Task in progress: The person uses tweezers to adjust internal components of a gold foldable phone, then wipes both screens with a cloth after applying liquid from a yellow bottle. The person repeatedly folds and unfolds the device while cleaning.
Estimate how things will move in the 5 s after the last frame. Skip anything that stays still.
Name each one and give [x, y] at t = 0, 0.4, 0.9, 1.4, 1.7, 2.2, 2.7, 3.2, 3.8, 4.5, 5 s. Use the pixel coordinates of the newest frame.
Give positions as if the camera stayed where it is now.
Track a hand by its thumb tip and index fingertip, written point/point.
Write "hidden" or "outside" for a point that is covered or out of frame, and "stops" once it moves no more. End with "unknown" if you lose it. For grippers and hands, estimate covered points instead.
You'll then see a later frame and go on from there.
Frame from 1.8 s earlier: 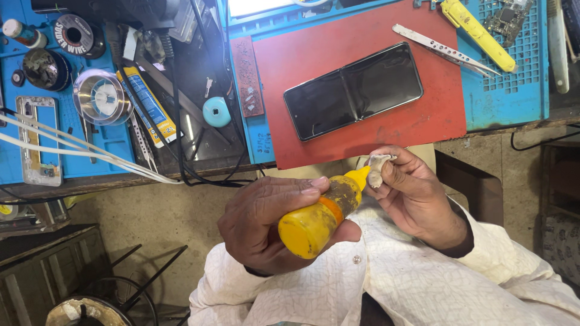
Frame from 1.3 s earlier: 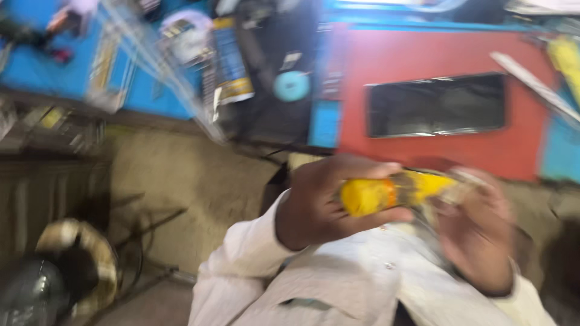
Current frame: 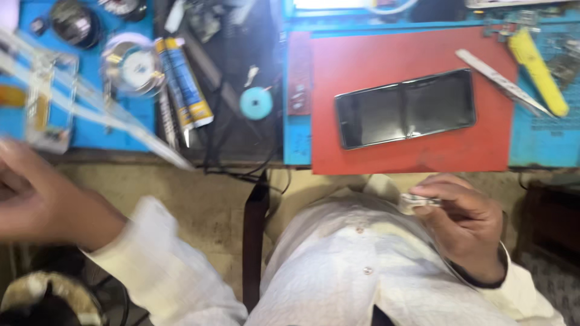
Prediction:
small white cloth wad: [417, 202] [360, 115] [360, 109] [385, 123] [357, 110] [427, 70] [489, 54] [489, 58] [491, 100] [459, 122] [386, 142]
gold foldable phone: [405, 109] [405, 109] [405, 109] [405, 109] [405, 109] [423, 94] [427, 94] [429, 92] [432, 87] stops
right hand: [420, 201]/[420, 188] [376, 123]/[362, 109] [375, 121]/[354, 108] [383, 146]/[358, 120] [377, 128]/[368, 112] [422, 79]/[429, 63] [482, 60]/[494, 47] [488, 70]/[499, 54] [487, 114]/[494, 96] [456, 129]/[438, 111] [420, 155]/[393, 134]

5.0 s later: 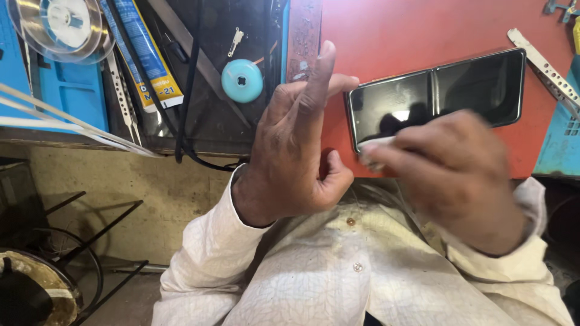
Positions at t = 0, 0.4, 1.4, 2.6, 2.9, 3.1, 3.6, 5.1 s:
small white cloth wad: [372, 154] [355, 123] [369, 108] [389, 83] [514, 54] [529, 89] [522, 57] [399, 135]
gold foldable phone: [435, 101] [434, 100] [434, 100] [442, 103] [441, 106] [442, 103] [445, 106] [450, 103]
left hand: [326, 151]/[320, 53] [314, 152]/[292, 51] [317, 152]/[282, 41] [358, 158]/[315, 39] [356, 158]/[321, 41] [357, 157]/[321, 40] [358, 156]/[329, 43] [367, 153]/[344, 42]
right hand: [407, 170]/[381, 148] [377, 140]/[363, 126] [381, 111]/[365, 93] [407, 105]/[409, 77] [517, 76]/[533, 55] [525, 80]/[542, 58] [525, 78]/[538, 59] [422, 149]/[429, 130]

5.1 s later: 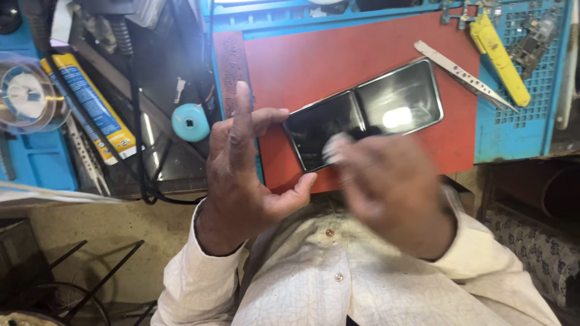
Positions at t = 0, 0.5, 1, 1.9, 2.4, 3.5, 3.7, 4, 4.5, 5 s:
small white cloth wad: [335, 149] [323, 157] [374, 106] [307, 138] [319, 169] [349, 149] [335, 106] [356, 117] [373, 94] [424, 112]
left hand: [308, 171]/[240, 80] [310, 174]/[243, 81] [308, 176]/[244, 85] [309, 178]/[242, 84] [313, 179]/[227, 86] [321, 174]/[245, 85] [321, 176]/[249, 85] [319, 175]/[248, 84] [320, 176]/[255, 85] [318, 173]/[252, 79]
right hand: [362, 159]/[358, 141] [347, 161]/[349, 154] [367, 123]/[380, 127] [325, 159]/[313, 145] [334, 173]/[311, 154] [356, 145]/[340, 137] [359, 120]/[343, 117] [375, 123]/[355, 119] [397, 107]/[375, 98] [440, 104]/[428, 97]

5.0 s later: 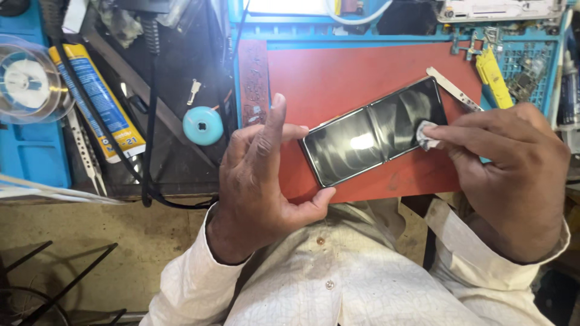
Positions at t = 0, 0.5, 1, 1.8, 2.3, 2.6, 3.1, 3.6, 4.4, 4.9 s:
small white cloth wad: [427, 136] [387, 106] [377, 110] [408, 122] [322, 178] [430, 118] [433, 128] [436, 99] outside hidden
gold foldable phone: [376, 132] [373, 134] [377, 133] [379, 132] [381, 131] [380, 132] [385, 132] [385, 133] [397, 138] [436, 148]
left hand: [326, 188]/[278, 95] [326, 190]/[277, 98] [327, 189]/[270, 96] [317, 188]/[284, 98] [314, 194]/[297, 108] [335, 188]/[300, 105] [333, 184]/[302, 103] [335, 185]/[305, 103] [344, 190]/[338, 114] [379, 191]/[403, 121]
right hand: [442, 130]/[432, 123] [391, 116]/[398, 106] [383, 122]/[390, 110] [409, 136]/[415, 126] [334, 193]/[334, 173] [424, 124]/[433, 119] [437, 133]/[446, 123] [446, 116]/[452, 104] outside [450, 160]/[531, 98]

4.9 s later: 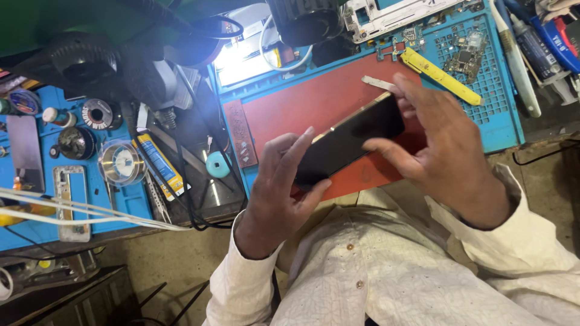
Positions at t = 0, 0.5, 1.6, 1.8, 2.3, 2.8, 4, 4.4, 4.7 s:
gold foldable phone: [349, 140] [325, 146] [330, 154] [333, 163] [324, 168] [313, 170] [320, 160] [337, 175] [336, 171]
left hand: [328, 184]/[307, 128] [285, 168]/[289, 166] [327, 195]/[298, 126] [337, 203]/[326, 127] [283, 166]/[323, 127] [246, 158]/[295, 116] [333, 202]/[295, 122] [348, 222]/[317, 135] [324, 217]/[316, 134]
right hand: [371, 146]/[397, 84] [387, 147]/[378, 133] [388, 183]/[391, 110] [391, 194]/[400, 114] [376, 148]/[382, 126] [350, 199]/[335, 190] [341, 206]/[353, 181] [358, 214]/[338, 128] [371, 215]/[338, 130]

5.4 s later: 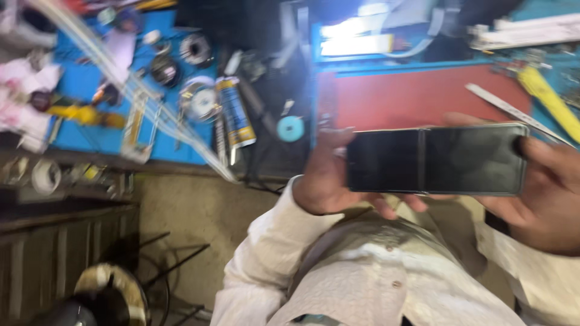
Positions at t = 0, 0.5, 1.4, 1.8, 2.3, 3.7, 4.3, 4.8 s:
gold foldable phone: [426, 161] [438, 147] [405, 166] [425, 187] [439, 156] [436, 149] [431, 163] [447, 149]
left hand: [349, 120]/[418, 144] [375, 156]/[418, 125] [422, 203]/[393, 124] [420, 243]/[419, 143] [379, 149]/[420, 123] [391, 147]/[390, 88] [410, 160]/[415, 104] [414, 159]/[401, 141]
right hand: [521, 131]/[448, 123] [457, 159]/[475, 129] [416, 212]/[424, 139] [432, 231]/[443, 142] [521, 163]/[459, 123] [505, 141]/[480, 111] [475, 146]/[443, 121] [451, 169]/[462, 135]

